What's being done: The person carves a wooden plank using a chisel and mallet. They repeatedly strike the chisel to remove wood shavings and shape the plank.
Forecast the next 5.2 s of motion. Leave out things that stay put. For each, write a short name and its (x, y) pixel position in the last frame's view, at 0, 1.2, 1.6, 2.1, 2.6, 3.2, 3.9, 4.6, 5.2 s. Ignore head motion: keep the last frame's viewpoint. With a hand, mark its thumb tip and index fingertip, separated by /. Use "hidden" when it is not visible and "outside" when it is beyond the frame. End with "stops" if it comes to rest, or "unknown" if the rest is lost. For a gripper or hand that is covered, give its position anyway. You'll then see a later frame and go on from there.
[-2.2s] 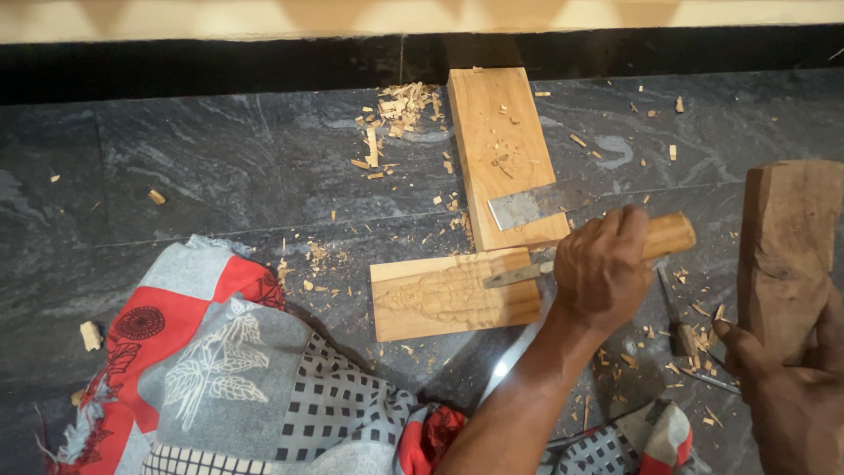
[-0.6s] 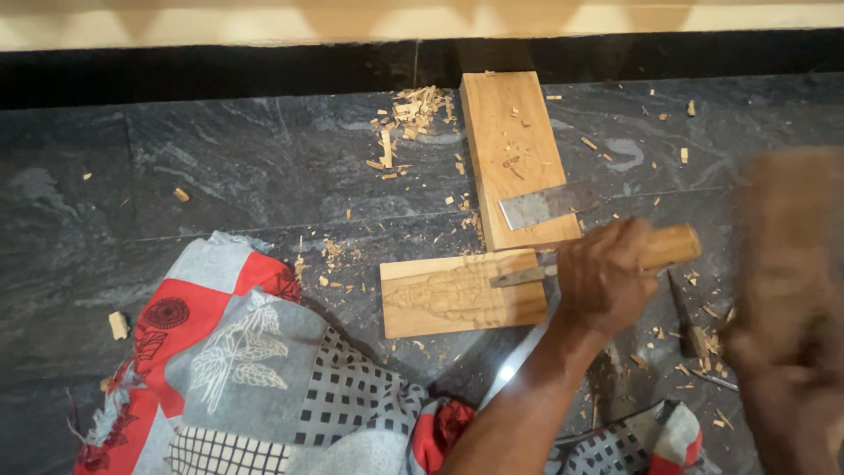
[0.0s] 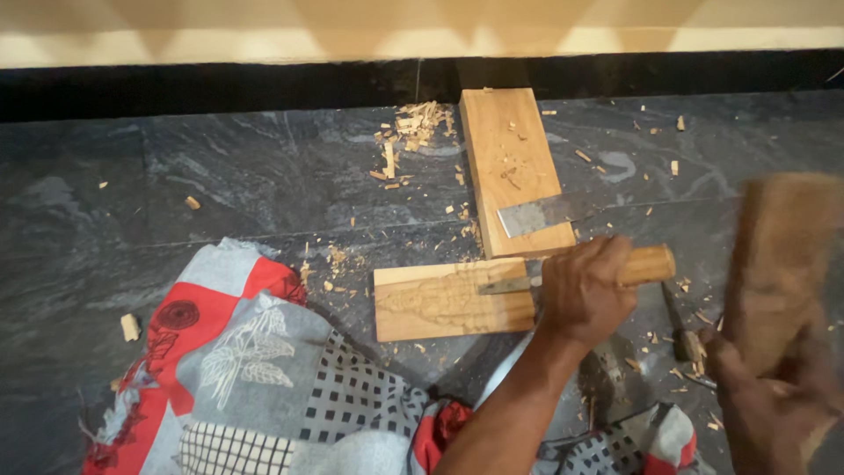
wooden-handled chisel: (583, 274) (392, 254) (400, 258) (408, 259) (414, 256) (434, 258) (411, 249) (445, 250) (423, 240)
wooden block mallet: (778, 284) (592, 351) (591, 350) (590, 347) (592, 344) (466, 210) (773, 330) (805, 120) (789, 117)
left hand: (623, 277)/(620, 261) (386, 206)/(372, 202) (401, 218)/(394, 216) (412, 227)/(408, 217) (435, 227)/(432, 214) (466, 234)/(453, 245) (420, 219)/(412, 205) (462, 234)/(458, 216) (438, 211)/(429, 193)
right hand: (707, 337)/(762, 298) (583, 405)/(595, 367) (582, 404)/(596, 369) (581, 404)/(592, 369) (594, 399)/(612, 357) (562, 268)/(565, 174) (709, 403)/(745, 372) (704, 269)/(771, 192) (787, 267)/outside

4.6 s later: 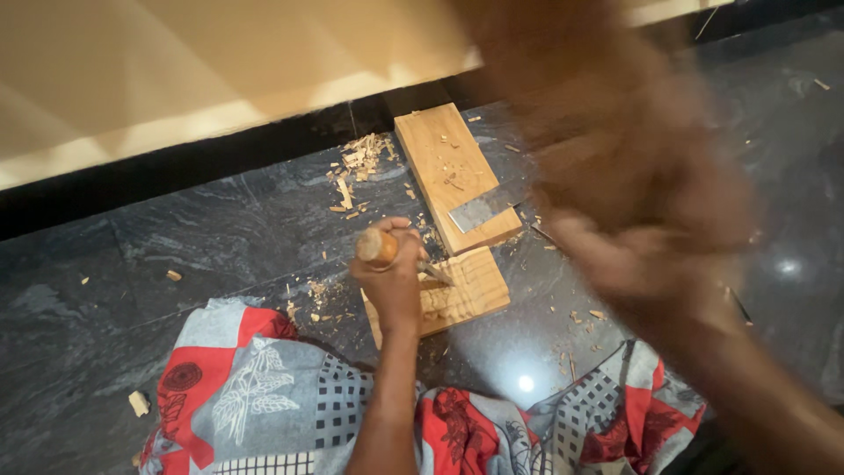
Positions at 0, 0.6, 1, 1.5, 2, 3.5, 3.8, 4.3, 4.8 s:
wooden-handled chisel: (398, 259) (375, 254) (378, 256) (398, 257) (361, 251) (371, 242) (378, 238) (382, 227) (377, 232)
wooden block mallet: (587, 99) (593, 96) (780, 83) (375, 227) (588, 76) (720, 84) (709, 77) (396, 118) (497, 76)
left hand: (410, 241)/(402, 227) (383, 226)/(371, 213) (384, 228)/(377, 219) (383, 228)/(368, 218) (366, 222)/(355, 215) (375, 208)/(370, 208) (390, 206)/(386, 205) (399, 205)/(389, 199) (392, 200)/(384, 203)
right hand: (566, 216)/(583, 151) (632, 202)/(663, 117) (655, 202)/(694, 129) (457, 213)/(397, 169) (579, 163)/(597, 80) (673, 146)/(646, 146) (623, 159)/(615, 130) (492, 184)/(459, 78) (522, 144)/(547, 26)

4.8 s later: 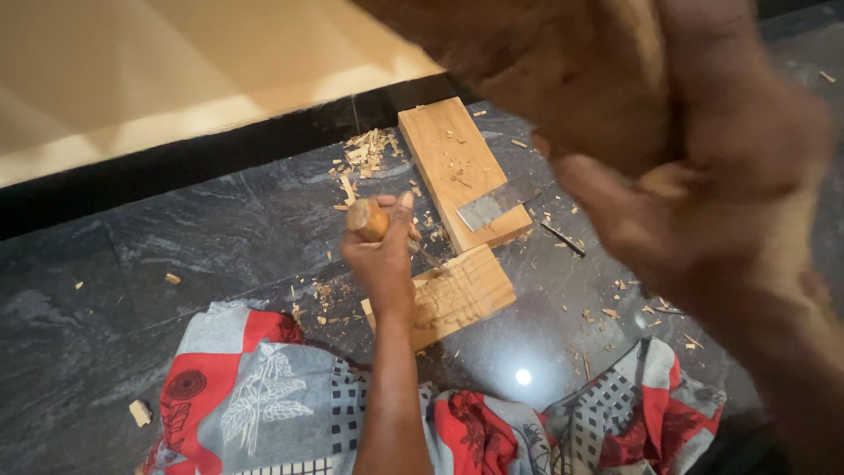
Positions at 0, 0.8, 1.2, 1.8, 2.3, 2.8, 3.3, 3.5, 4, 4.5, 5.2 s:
wooden-handled chisel: (390, 235) (399, 246) (407, 246) (409, 252) (421, 264) (404, 258) (405, 256) (401, 256) (412, 257) (412, 258) (378, 255)
wooden block mallet: (554, 66) (459, 88) (433, 150) (391, 161) (453, 201) (502, 71) (438, 166) (494, 79) (420, 96) (383, 116) (624, 289)
left hand: (407, 201)/(398, 204) (417, 213)/(403, 214) (422, 220)/(411, 217) (430, 229)/(422, 230) (440, 240)/(426, 232) (419, 226)/(407, 222) (420, 226)/(406, 224) (413, 224)/(399, 221) (431, 223)/(418, 223) (435, 232)/(425, 228) (387, 212)/(345, 204)
right hand: (573, 142)/(628, 6) (559, 191)/(588, 40) (531, 217)/(503, 124) (521, 223)/(472, 124) (538, 232)/(503, 168) (627, 179)/(760, 29) (536, 230)/(512, 148) (609, 183)/(639, 25) (566, 198)/(609, 27) (547, 222)/(554, 74) (612, 357)/(661, 281)

